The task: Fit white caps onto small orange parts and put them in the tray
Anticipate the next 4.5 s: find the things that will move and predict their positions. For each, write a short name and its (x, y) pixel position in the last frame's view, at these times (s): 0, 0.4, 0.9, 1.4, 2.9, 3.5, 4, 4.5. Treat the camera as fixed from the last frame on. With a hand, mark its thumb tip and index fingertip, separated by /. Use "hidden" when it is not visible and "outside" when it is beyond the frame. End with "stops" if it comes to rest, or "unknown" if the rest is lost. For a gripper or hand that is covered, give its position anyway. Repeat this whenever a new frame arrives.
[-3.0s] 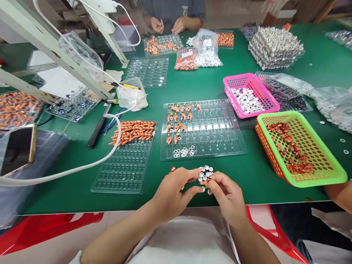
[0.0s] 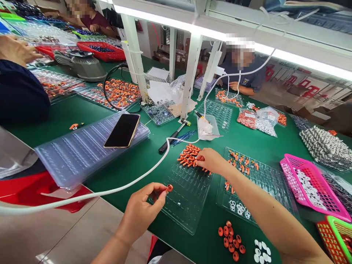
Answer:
small orange part with round cap: (169, 188) (167, 187) (171, 182) (184, 164) hidden hidden hidden hidden
left hand: (165, 191)/(167, 192) (162, 190)/(164, 191) (167, 185)/(169, 186) (184, 164)/(185, 167) (178, 165)/(178, 167) (178, 166)/(178, 167) (182, 167)/(183, 168) (192, 167)/(189, 170)
right hand: (197, 161)/(199, 163) (198, 162)/(198, 162) (202, 169)/(201, 169) (200, 167)/(198, 165) (194, 163)/(196, 164) (194, 162)/(193, 163) (202, 157)/(199, 158) (218, 223)/(211, 224)

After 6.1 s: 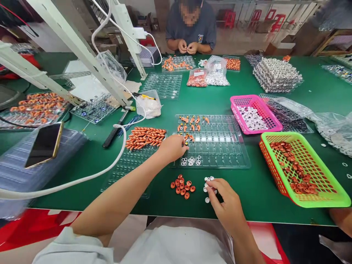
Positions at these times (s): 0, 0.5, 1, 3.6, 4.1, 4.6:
curved orange part with yellow tip: (186, 144) (194, 158) (208, 184) hidden hidden hidden
left hand: (188, 147)/(183, 147) (189, 148)/(187, 152) (207, 184)/(206, 187) unknown
right hand: (210, 189)/(205, 186) (215, 186)/(210, 181) (204, 191)/(201, 179) unknown

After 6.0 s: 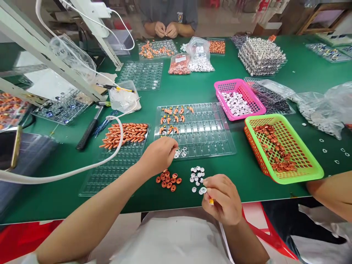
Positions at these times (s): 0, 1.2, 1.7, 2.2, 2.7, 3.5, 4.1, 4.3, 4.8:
curved orange part with yellow tip: (210, 199) (199, 182) (196, 182) stops
left hand: (174, 147)/(176, 150) (194, 183)/(202, 184) (190, 181)/(197, 183) (190, 183)/(197, 185) (191, 183)/(197, 187) (191, 181)/(197, 186) (192, 182)/(198, 185) stops
right hand: (207, 192)/(203, 196) (199, 180)/(199, 186) (196, 181)/(195, 186) stops

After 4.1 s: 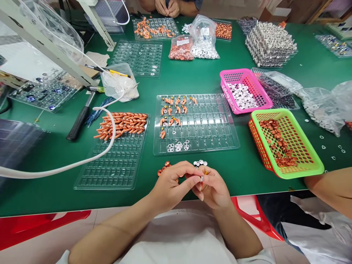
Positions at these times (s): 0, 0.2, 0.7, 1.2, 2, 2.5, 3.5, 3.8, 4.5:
curved orange part with yellow tip: (202, 177) (202, 177) (202, 178) (201, 178) (201, 177) (201, 177) (197, 178) (203, 182) (213, 186)
small white ring: (201, 179) (201, 178) (200, 179) (199, 180) (199, 179) (199, 179) (195, 179) (200, 185) (209, 188)
left hand: (199, 177)/(204, 180) (200, 177)/(205, 179) (201, 178)/(205, 180) (199, 177)/(203, 181) (198, 176)/(203, 179) (197, 176)/(202, 178) (190, 178)/(192, 185) (177, 152)/(180, 156) (177, 134)/(181, 136)
right hand: (202, 176)/(202, 182) (202, 176)/(201, 181) (201, 176)/(200, 181) (201, 177)/(199, 180) (200, 176)/(200, 181) (200, 176)/(200, 182) (196, 177)/(198, 181) (199, 182)/(201, 186) (211, 188)/(211, 191)

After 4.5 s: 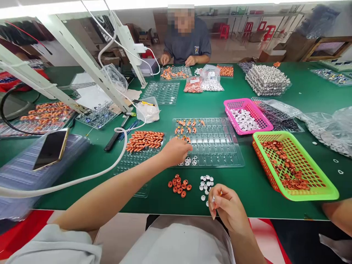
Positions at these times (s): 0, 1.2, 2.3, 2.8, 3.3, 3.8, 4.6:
curved orange part with yellow tip: (217, 197) (228, 196) (227, 197) (209, 204) (211, 189) (203, 187) (203, 188)
small white ring: (213, 199) (224, 196) (223, 198) hidden hidden hidden hidden
left hand: (187, 150)/(190, 152) (199, 186)/(202, 186) (199, 182)/(202, 182) (200, 184)/(203, 183) (197, 189)/(201, 186) (197, 188)/(202, 187) (197, 189)/(202, 189)
right hand: (214, 197)/(215, 202) (224, 195)/(226, 199) (223, 197)/(224, 201) (207, 201)/(205, 203) (208, 190)/(209, 193) (203, 188)/(203, 191) (202, 189)/(202, 193)

